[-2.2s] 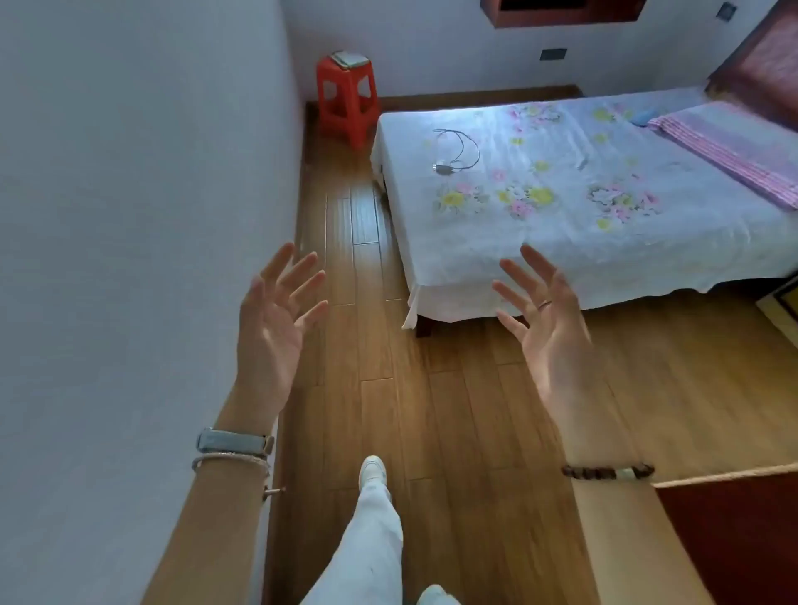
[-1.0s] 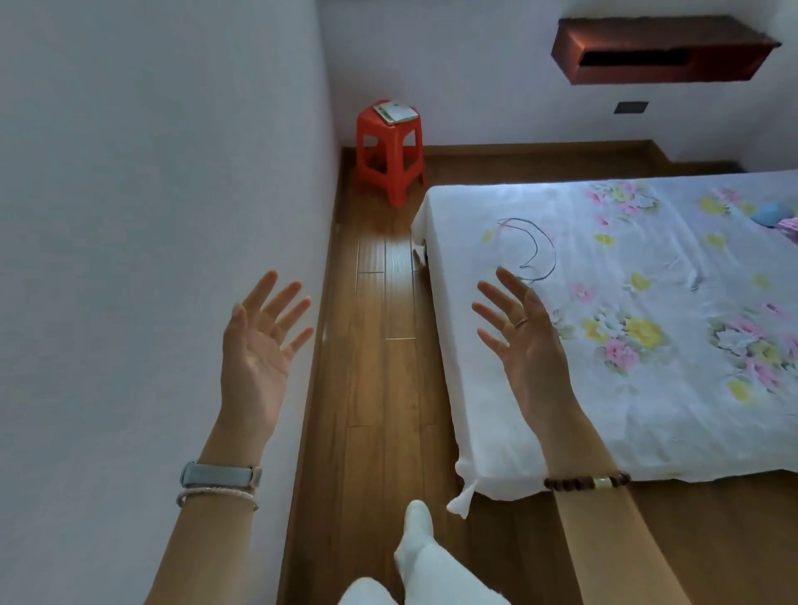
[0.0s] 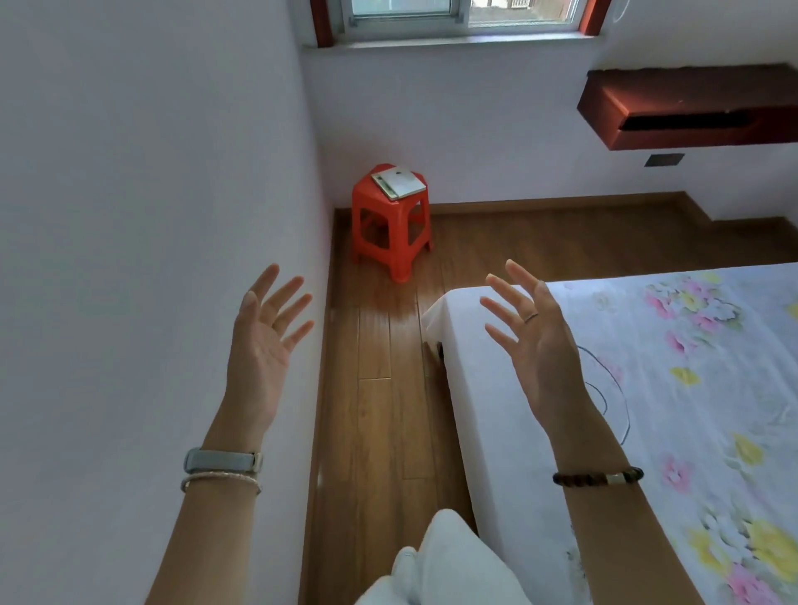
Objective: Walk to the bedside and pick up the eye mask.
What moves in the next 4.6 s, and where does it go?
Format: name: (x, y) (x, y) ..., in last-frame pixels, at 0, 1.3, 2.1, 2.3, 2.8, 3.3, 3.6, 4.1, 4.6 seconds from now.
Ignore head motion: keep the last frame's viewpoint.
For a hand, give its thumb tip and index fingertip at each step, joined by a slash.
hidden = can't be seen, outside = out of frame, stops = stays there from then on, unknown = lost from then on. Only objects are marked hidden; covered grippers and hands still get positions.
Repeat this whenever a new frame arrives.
left hand: (254, 293)/(279, 265) (357, 50)/(368, 54) (479, 28)/(493, 38) (523, 18)/(537, 28) (635, 18)/(650, 29) outside/(770, 17) outside outside outside
right hand: (537, 286)/(505, 267) (473, 73)/(466, 72) (551, 49)/(553, 53) (589, 51)/(590, 51) (684, 59)/(688, 59) (795, 62)/outside outside outside outside

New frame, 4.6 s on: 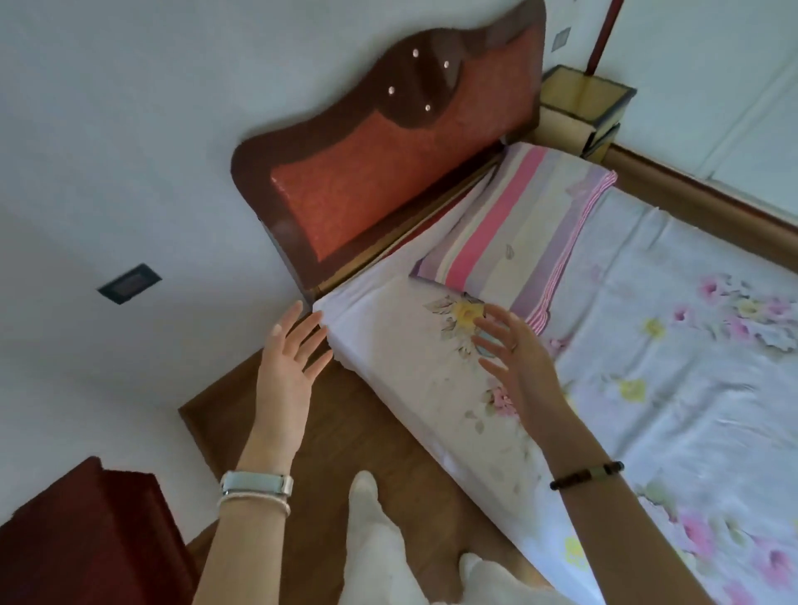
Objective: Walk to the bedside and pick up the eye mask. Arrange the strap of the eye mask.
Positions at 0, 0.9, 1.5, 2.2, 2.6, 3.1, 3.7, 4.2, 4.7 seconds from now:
blue eye mask: (486, 346) (486, 346) (486, 346) (509, 338) (543, 291) (581, 179) (592, 163) (569, 169) (562, 165)
left hand: (278, 321)/(305, 302) (455, 234)/(468, 236) (497, 309)/(503, 309) (494, 329)/(497, 329) (514, 290)/(517, 289) (544, 214)/(558, 239) (574, 124)/(613, 137) (564, 127)/(608, 135) (549, 160)/(581, 172)
right hand: (506, 313)/(482, 309) (555, 309)/(544, 302) (553, 353)/(548, 351) (527, 341)/(536, 338) (564, 290)/(565, 287) (598, 191)/(602, 175) (638, 209)/(636, 186) (573, 180)/(591, 176) (631, 114)/(643, 99)

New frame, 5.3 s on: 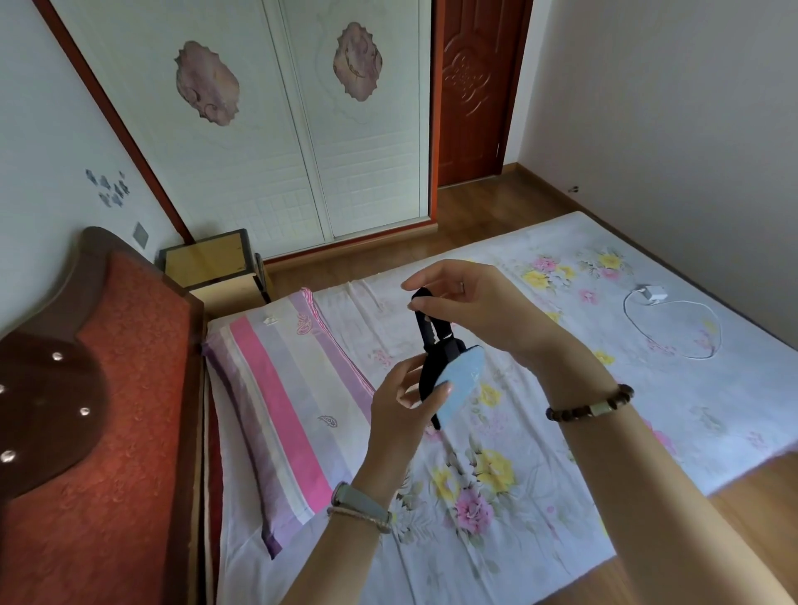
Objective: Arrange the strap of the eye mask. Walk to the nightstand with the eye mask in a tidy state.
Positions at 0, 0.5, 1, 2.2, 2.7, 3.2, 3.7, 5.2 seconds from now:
blue eye mask: (451, 377) (450, 396) (437, 391) (405, 379) (387, 361) (415, 367) (419, 385) outside
left hand: (446, 384)/(434, 357) (439, 375)/(435, 400) (418, 371)/(431, 371) (377, 369)/(390, 356) (368, 356)/(374, 348) (394, 373)/(404, 363) (397, 376)/(406, 373) outside
right hand: (417, 301)/(408, 288) (413, 318)/(403, 305) (460, 337)/(458, 336) (448, 393)/(429, 380) (436, 349)/(425, 352) (438, 365)/(431, 360) (437, 380)/(430, 371) outside

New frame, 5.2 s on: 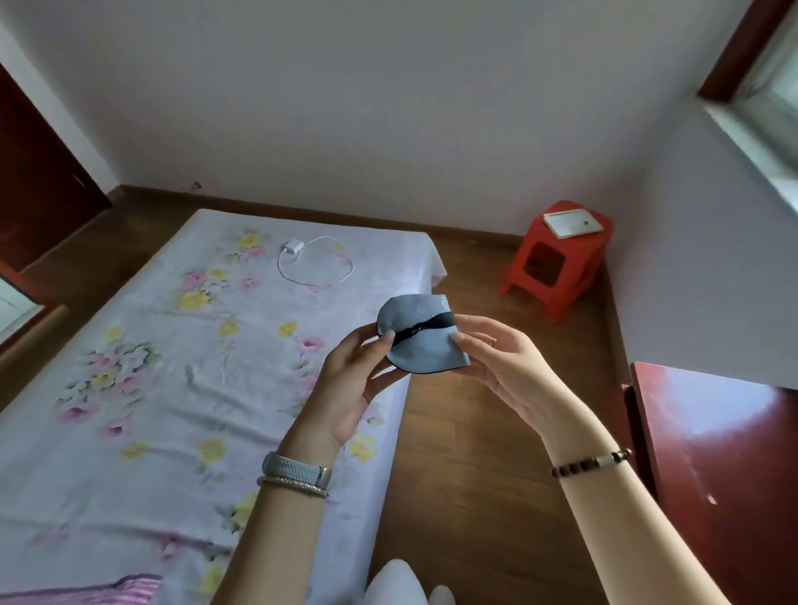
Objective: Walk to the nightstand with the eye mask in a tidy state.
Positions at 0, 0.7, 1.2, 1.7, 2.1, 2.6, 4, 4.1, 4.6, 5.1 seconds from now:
blue eye mask: (421, 333) (475, 203) (496, 156) (509, 113) (480, 96) (437, 69) (291, 67) (280, 63) (216, 59) (156, 55)
left hand: (388, 335)/(399, 329) (455, 197)/(460, 203) (478, 152)/(486, 150) (496, 109)/(500, 111) (469, 94)/(471, 95) (429, 66)/(428, 69) (289, 65)/(285, 70) (278, 62)/(273, 65) (215, 61)/(210, 58) (155, 55)/(150, 57)
right hand: (454, 333)/(446, 319) (495, 203)/(493, 201) (514, 159)/(511, 157) (525, 115)/(521, 115) (494, 96)/(490, 97) (449, 67)/(445, 70) (296, 63)/(290, 66) (285, 60)/(279, 63) (222, 57)/(215, 60) (161, 51)/(154, 56)

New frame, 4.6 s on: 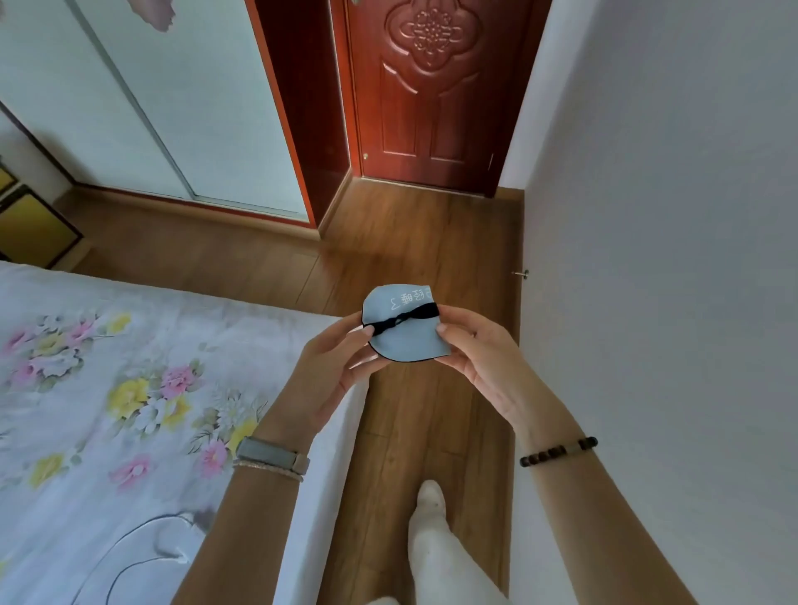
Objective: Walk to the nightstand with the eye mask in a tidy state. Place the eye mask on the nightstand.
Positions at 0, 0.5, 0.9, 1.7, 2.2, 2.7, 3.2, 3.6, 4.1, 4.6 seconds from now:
blue eye mask: (405, 322) (405, 189) (381, 117) (300, 48) (222, 32) (115, 18) (22, 21) outside outside outside
left hand: (367, 328)/(381, 310) (378, 193)/(386, 185) (360, 117)/(364, 118) (287, 51)/(288, 54) (212, 41)/(209, 45) (105, 16)/(104, 30) (12, 28)/(10, 31) outside outside outside
right hand: (438, 328)/(430, 312) (432, 189)/(424, 183) (401, 114)/(395, 111) (316, 46)/(309, 41) (235, 25)/(225, 18) (129, 12)/(117, 11) (37, 13)/(24, 14) outside outside outside

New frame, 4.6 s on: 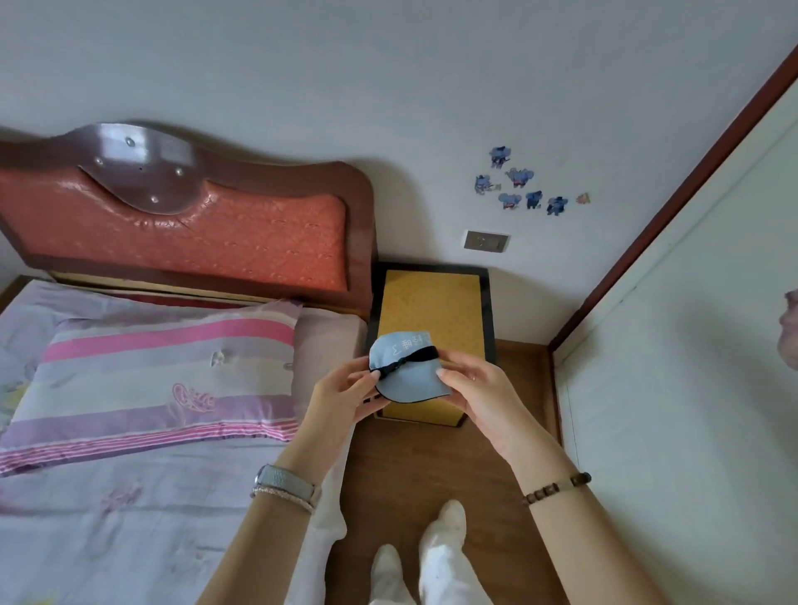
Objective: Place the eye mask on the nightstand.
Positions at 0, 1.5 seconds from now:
blue eye mask: (408, 365) (414, 325)
left hand: (373, 375)/(379, 361) (398, 330)/(395, 327)
right hand: (438, 373)/(434, 353) (432, 321)/(429, 322)

